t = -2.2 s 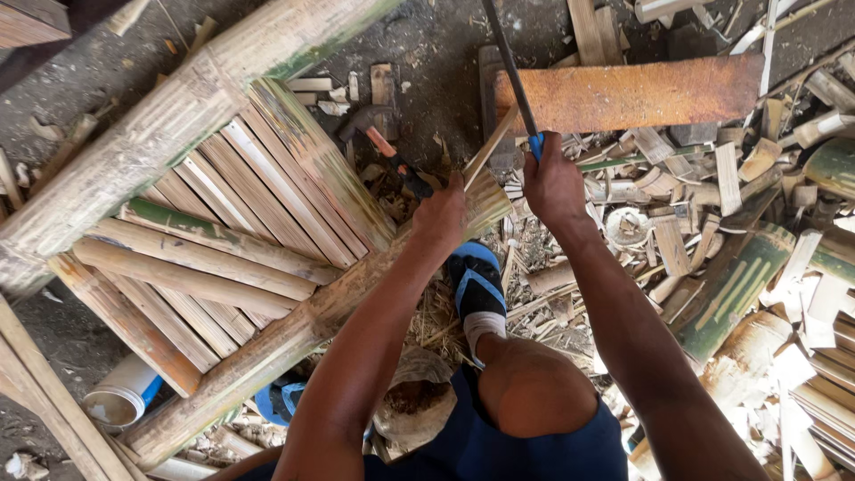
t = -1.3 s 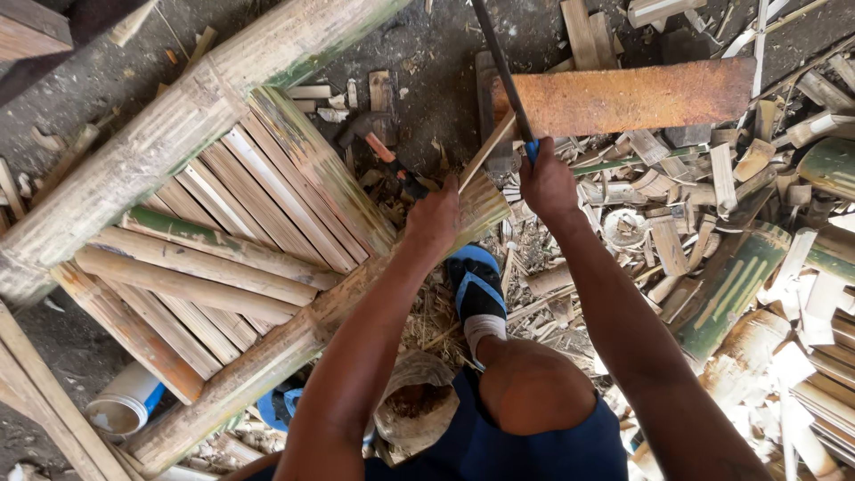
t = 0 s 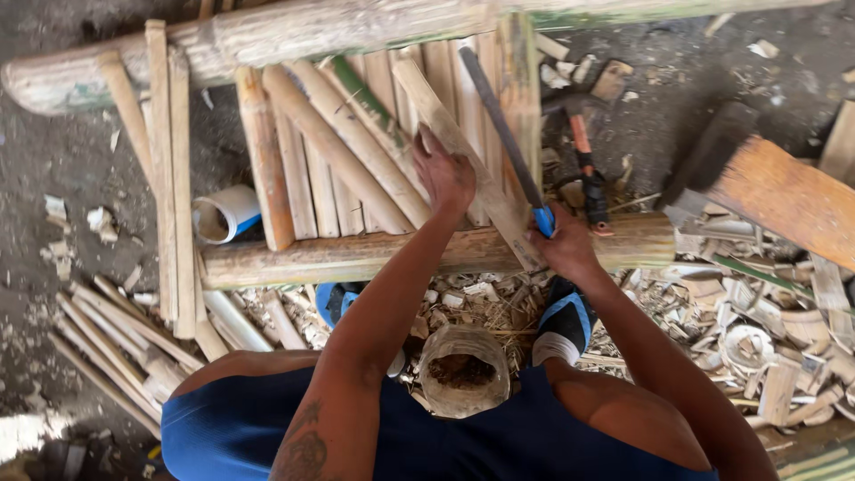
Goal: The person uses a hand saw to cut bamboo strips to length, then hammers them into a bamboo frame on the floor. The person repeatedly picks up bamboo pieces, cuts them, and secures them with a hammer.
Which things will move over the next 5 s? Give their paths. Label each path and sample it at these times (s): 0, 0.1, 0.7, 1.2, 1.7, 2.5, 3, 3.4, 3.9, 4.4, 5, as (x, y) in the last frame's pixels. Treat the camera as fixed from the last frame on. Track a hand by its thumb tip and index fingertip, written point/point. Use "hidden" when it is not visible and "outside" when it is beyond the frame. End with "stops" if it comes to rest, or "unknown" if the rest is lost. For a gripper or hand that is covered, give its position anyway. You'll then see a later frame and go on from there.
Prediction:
machete with blue handle: (508, 140) (498, 132) (461, 116) (461, 132) (454, 127) (516, 164) (586, 243) (583, 243) (575, 238) (625, 234) (841, 198)
pale bamboo strip: (468, 163) (462, 154) (428, 149) (438, 153) (429, 146) (431, 151) (430, 152) (431, 156) (429, 154) (431, 160) (647, 203)
left hand: (453, 149)/(433, 119) (448, 151)/(450, 112) (426, 173)/(457, 155) (436, 176)/(462, 154) (433, 179)/(464, 162) (443, 202)/(468, 173) (444, 200)/(465, 178) (443, 202)/(464, 181) (442, 202)/(463, 181) (441, 202)/(463, 180) (622, 232)/(638, 192)
right hand: (527, 233)/(537, 221) (520, 228)/(531, 209) (494, 208)/(499, 191) (490, 208)/(496, 186) (487, 208)/(496, 193) (550, 227)/(557, 211) (618, 253)/(626, 246) (610, 251)/(624, 242) (603, 245)/(611, 235) (664, 239)/(644, 223) (749, 279)/(777, 275)

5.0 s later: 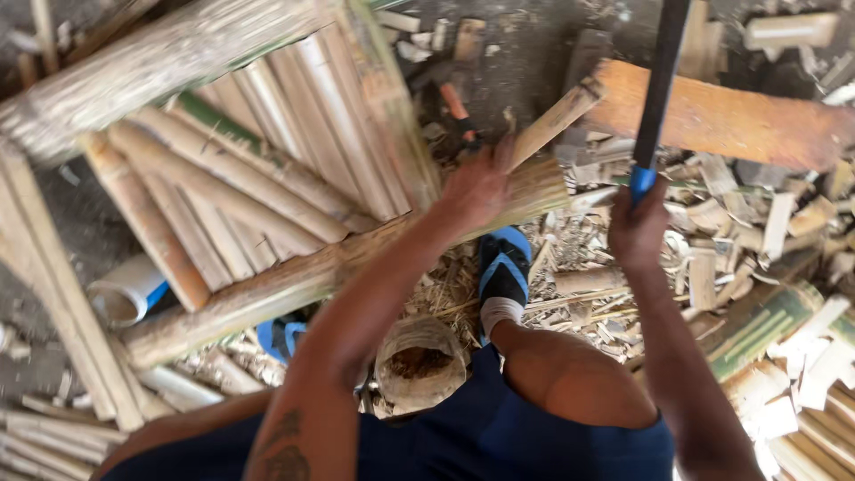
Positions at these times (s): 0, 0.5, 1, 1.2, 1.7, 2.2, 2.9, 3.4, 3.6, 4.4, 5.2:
machete with blue handle: (659, 94) (752, 112) (702, 51) (640, 64) (639, 64) (627, 104) (619, 152) stops
pale bamboo strip: (514, 150) (561, 159) (591, 131) (573, 149) (570, 157) (446, 150) (324, 142) (326, 143) (326, 142) (334, 142) (320, 138)
claw hammer with orange and black handle: (461, 118) (461, 118) (461, 118) (461, 118) (461, 118) (461, 118) (461, 118) (461, 118) (461, 118) (461, 118) (283, 208)
left hand: (503, 184)/(504, 142) (561, 178)/(551, 161) (546, 193)/(546, 158) (545, 198)/(542, 176) (544, 201)/(540, 188) (431, 187)/(432, 161) (315, 163)/(305, 120) (318, 155)/(297, 114) (318, 153)/(297, 113) (321, 152)/(299, 112) (164, 267)/(152, 258)
right hand: (621, 189)/(641, 178) (661, 183)/(683, 174) (673, 125)/(695, 114) (642, 137)/(676, 121) (633, 158)/(658, 150) (593, 192)/(627, 171) (385, 207)/(389, 177) (391, 205)/(393, 182) (391, 203)/(392, 182) (400, 196)/(401, 174) (289, 236)/(293, 230)

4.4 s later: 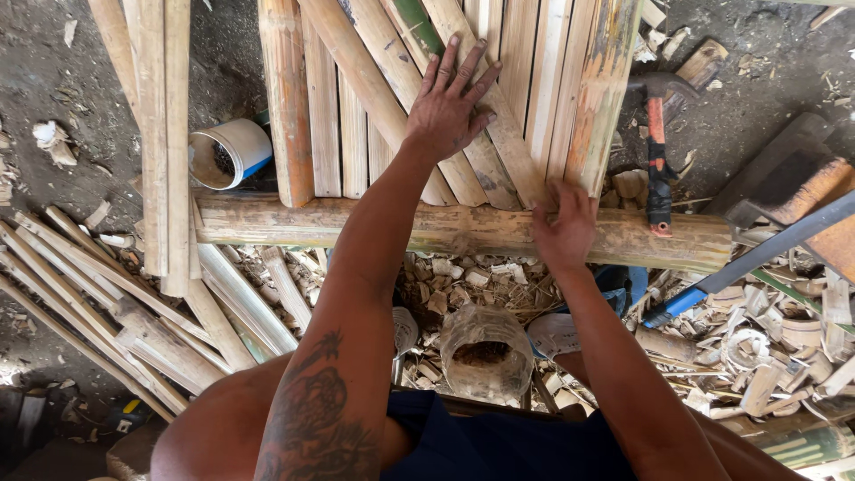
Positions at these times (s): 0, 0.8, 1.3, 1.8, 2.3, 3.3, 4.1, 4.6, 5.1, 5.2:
pale bamboo strip: (489, 104) (473, 90) stops
claw hammer with orange and black handle: (656, 144) (426, 161) (344, 201) (344, 194) (345, 192) (595, 257) (588, 240) (575, 239) (578, 257) (572, 246)
left hand: (495, 117)/(497, 63) (278, 158)/(272, 144) (225, 166)/(225, 157) (232, 159)/(235, 158) (218, 159)/(214, 148) (539, 208)/(536, 206) (514, 197)/(541, 162) (496, 203)/(539, 156) stops
right hand: (541, 200)/(557, 180) (423, 191)/(430, 187) (353, 226)/(361, 211) (355, 222)/(362, 206) (353, 220)/(361, 205) (594, 291)/(612, 246) (581, 272)/(598, 228) (576, 274)/(585, 232) (580, 279)/(584, 245) (569, 272)/(577, 235)

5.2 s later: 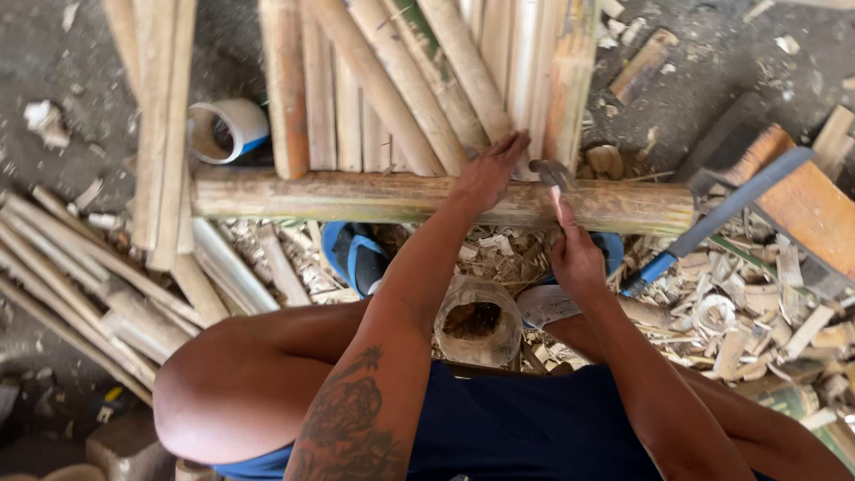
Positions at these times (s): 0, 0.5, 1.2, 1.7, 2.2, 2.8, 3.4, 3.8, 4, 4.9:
claw hammer with orange and black handle: (562, 214) (302, 154) (302, 146) (332, 121) (437, 4) outside outside outside outside outside
left hand: (495, 182)/(527, 135) (220, 131)/(219, 122) (218, 140)/(216, 134) (292, 70)/(286, 61) outside outside outside (452, 68)/(460, 27) (453, 69)/(459, 27) (451, 82)/(453, 65)
right hand: (559, 240)/(567, 203) (353, 175)/(347, 143) (349, 173)/(349, 145) (371, 153)/(372, 118) (471, 66)/(468, 9) (480, 39)/outside (473, 30)/outside (494, 29)/outside (489, 31)/outside (454, 15)/outside

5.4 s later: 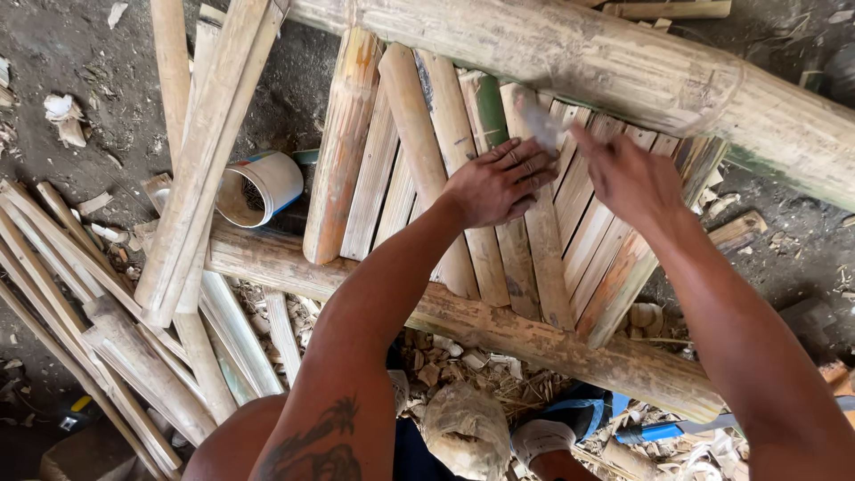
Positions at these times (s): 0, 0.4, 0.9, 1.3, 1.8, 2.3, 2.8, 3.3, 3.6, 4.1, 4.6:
claw hammer with orange and black handle: (568, 144) (573, 123) (577, 158) (510, 232) (497, 229) stops
wide tan bamboo strip: (200, 354) (200, 354) (200, 354) (200, 354) (200, 354) (234, 368) (241, 368) (207, 334) (387, 320) (632, 210) (702, 327)
left hand: (538, 211)/(558, 172) (535, 206)/(556, 169) (533, 233)/(555, 201) (258, 246)/(266, 233) (300, 392)/(293, 374) (282, 415)/(259, 401) (268, 407)/(238, 398) (224, 422)/(168, 400) (324, 319)/(349, 274) (579, 290)/(591, 258) (736, 323)/(693, 257)
right hand: (589, 168)/(578, 147) (587, 165)/(584, 119) (570, 185)/(572, 165) (479, 289)/(482, 275) (361, 418)/(344, 397) (367, 442)/(353, 420) (377, 440)/(367, 415) (365, 438)/(345, 418) (475, 368)/(481, 334) (613, 303)/(664, 267) (762, 399)/(782, 401)

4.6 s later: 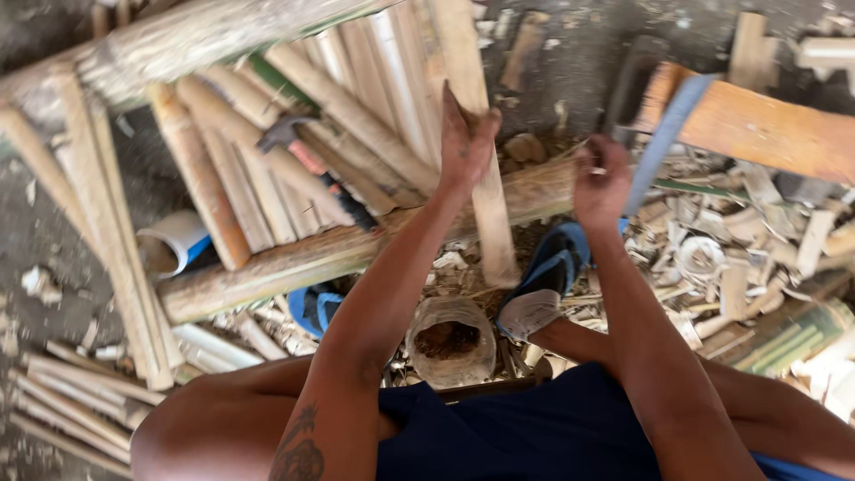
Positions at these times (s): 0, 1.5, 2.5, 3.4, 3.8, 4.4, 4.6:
machete with blue handle: (655, 154) (711, 128) (550, 106) (476, 103) (474, 126) stops
wide tan bamboo strip: (474, 134) (648, 161) (442, 171) (387, 137) (391, 135) (396, 137) (398, 133)
left hand: (493, 112)/(445, 91) (606, 190)/(599, 170) (429, 134)/(413, 132) (401, 161)/(434, 134) (402, 157)/(429, 132) stops
right hand: (581, 153)/(591, 143) (692, 164)/(718, 159) (536, 198)/(540, 194) (479, 184)/(493, 168) (478, 189)/(494, 179) stops

